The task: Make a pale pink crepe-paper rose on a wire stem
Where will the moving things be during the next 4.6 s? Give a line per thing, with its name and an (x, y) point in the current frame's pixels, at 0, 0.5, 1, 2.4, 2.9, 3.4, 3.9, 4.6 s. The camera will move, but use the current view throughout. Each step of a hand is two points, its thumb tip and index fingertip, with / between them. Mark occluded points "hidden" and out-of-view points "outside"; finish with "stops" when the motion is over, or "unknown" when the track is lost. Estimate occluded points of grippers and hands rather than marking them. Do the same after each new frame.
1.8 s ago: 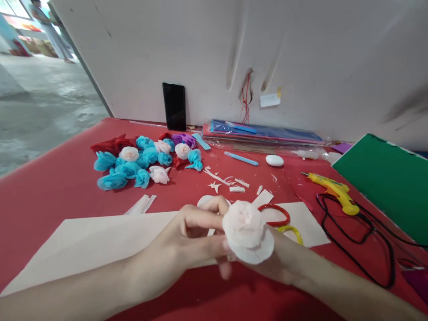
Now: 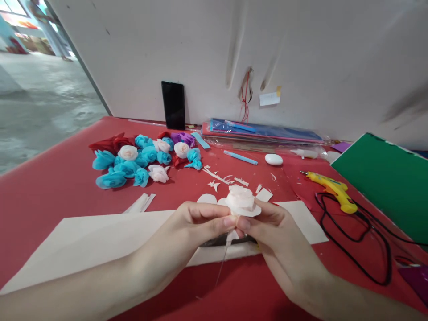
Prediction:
pale pink paper rose on a wire stem: (242, 202) (243, 207) (243, 210) (228, 188) (233, 200) (193, 224) (191, 258) (196, 251)
blue paper rose: (141, 177) (141, 177) (141, 177) (141, 177) (141, 177) (141, 177) (141, 177) (88, 154)
left hand: (243, 216)/(241, 239) (243, 221)/(244, 240) (243, 226)/(242, 244) (229, 198)/(227, 218) (237, 214)/(234, 234) (189, 238)/(188, 264) (173, 297)/(182, 284) (175, 299)/(187, 301)
right hand: (227, 225)/(237, 221) (232, 211)/(236, 223) (231, 213)/(236, 228) unknown

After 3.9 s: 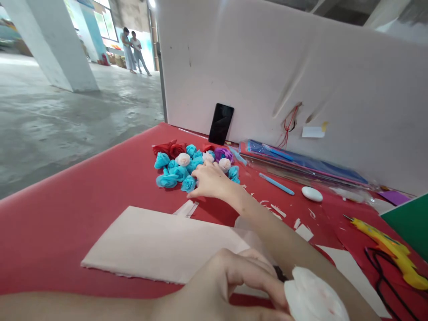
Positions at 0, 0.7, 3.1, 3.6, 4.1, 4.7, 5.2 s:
pale pink paper rose on a wire stem: (314, 299) (309, 292) hidden (309, 311) (252, 203) (251, 197) (256, 212)
blue paper rose: (189, 184) (205, 170) (265, 217) (265, 204) (267, 194) (263, 193) (247, 188)
left hand: outside outside (281, 309)/outside (299, 301)/outside (255, 214)/(256, 232) (253, 213)/(248, 228) (257, 228)/(256, 233)
right hand: (185, 187)/(186, 177) (200, 176)/(197, 190) (263, 228)/(269, 230) (260, 220)/(265, 221) (262, 208)/(267, 212) (257, 204)/(256, 209) (251, 198)/(247, 198)

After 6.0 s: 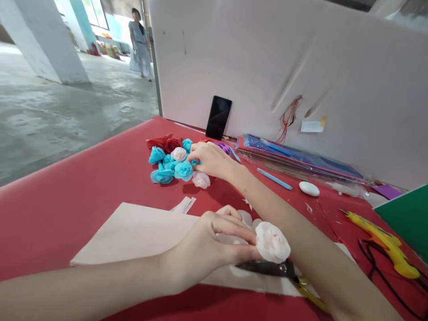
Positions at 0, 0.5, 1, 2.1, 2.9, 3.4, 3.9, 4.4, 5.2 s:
pale pink paper rose on a wire stem: (272, 243) (273, 242) (271, 242) (331, 212) (346, 232) (348, 257) (302, 181) (308, 201) (315, 207)
blue paper rose: (184, 170) (186, 181) stops
left hand: (277, 259)/(269, 260) (278, 256)/(274, 255) (270, 259)/(270, 262) (338, 237)/(339, 286) (388, 272)/(360, 299) (373, 287)/(344, 318) (303, 196)/(308, 216) (318, 222)/(314, 253) (330, 230)/(330, 275)
right hand: (185, 168)/(184, 160) (184, 169)/(182, 161) (222, 169)/(217, 173) (338, 250)/(334, 276) (369, 272)/outside (386, 303)/outside (315, 196)/(314, 203) (302, 236)/(319, 247) (318, 235)/(322, 249)

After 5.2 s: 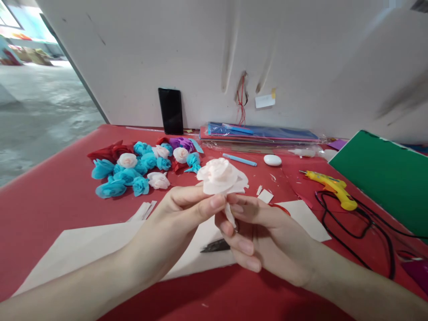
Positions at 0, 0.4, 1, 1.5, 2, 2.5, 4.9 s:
pale pink paper rose on a wire stem: (221, 177) (211, 165) (223, 176) (227, 180) (229, 196) (226, 193) hidden
left hand: (232, 195)/(233, 236) (224, 180)/(230, 197) (233, 192)/(229, 236) (236, 199)/(242, 244) (241, 225)/(244, 248) (239, 224)/(241, 248) unknown
right hand: (227, 202)/(223, 216) (236, 194)/(228, 199) (220, 211)/(220, 232) (229, 215)/(237, 238) (239, 240)/(246, 248) (233, 229)/(243, 251) (153, 209)/(159, 200)

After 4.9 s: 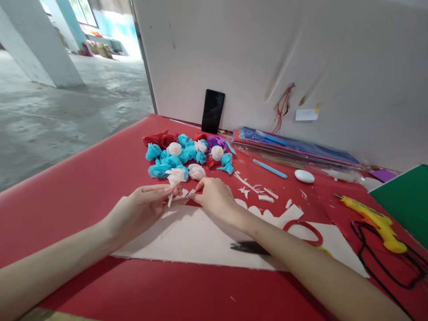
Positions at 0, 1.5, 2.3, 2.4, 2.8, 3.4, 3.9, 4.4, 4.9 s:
pale pink paper rose on a wire stem: hidden (173, 177) (171, 169) (177, 166) (292, 158) (305, 147) (300, 136) (311, 144) (332, 151)
narrow pale pink paper strip: (191, 194) (182, 196) (211, 183) (222, 184) (325, 186) (337, 174) (342, 165) (353, 163) (396, 184)
right hand: (190, 197)/(194, 190) (181, 195)/(185, 190) (222, 174)/(234, 172) (235, 173)/(249, 174) (349, 162)/(373, 170) (367, 159)/(409, 158) (391, 168)/outside (298, 193)/(307, 197) (322, 196)/(334, 215)

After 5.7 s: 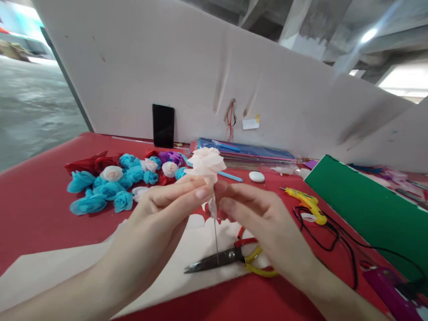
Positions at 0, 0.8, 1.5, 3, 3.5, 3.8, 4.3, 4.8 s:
pale pink paper rose on a wire stem: (206, 165) (214, 174) (222, 179) (210, 170) (209, 170) (212, 174) (201, 165) (216, 183)
narrow pale pink paper strip: (308, 217) (275, 213) (248, 209) (243, 193) (242, 192) (241, 191) (237, 186) hidden
left hand: (217, 185)/(218, 215) (222, 191)/(224, 205) (227, 202)/(237, 218) (217, 187)/(226, 198) (218, 185)/(229, 189) (219, 192)/(229, 202) (209, 181)/(211, 192) (222, 198)/(232, 213)
right hand: (215, 197)/(205, 203) (296, 212)/(294, 206) (254, 201)/(265, 216) (260, 197)/(271, 208) (255, 196)/(265, 205) (255, 194)/(268, 201) (264, 179)/(269, 176) (218, 210)/(217, 222)

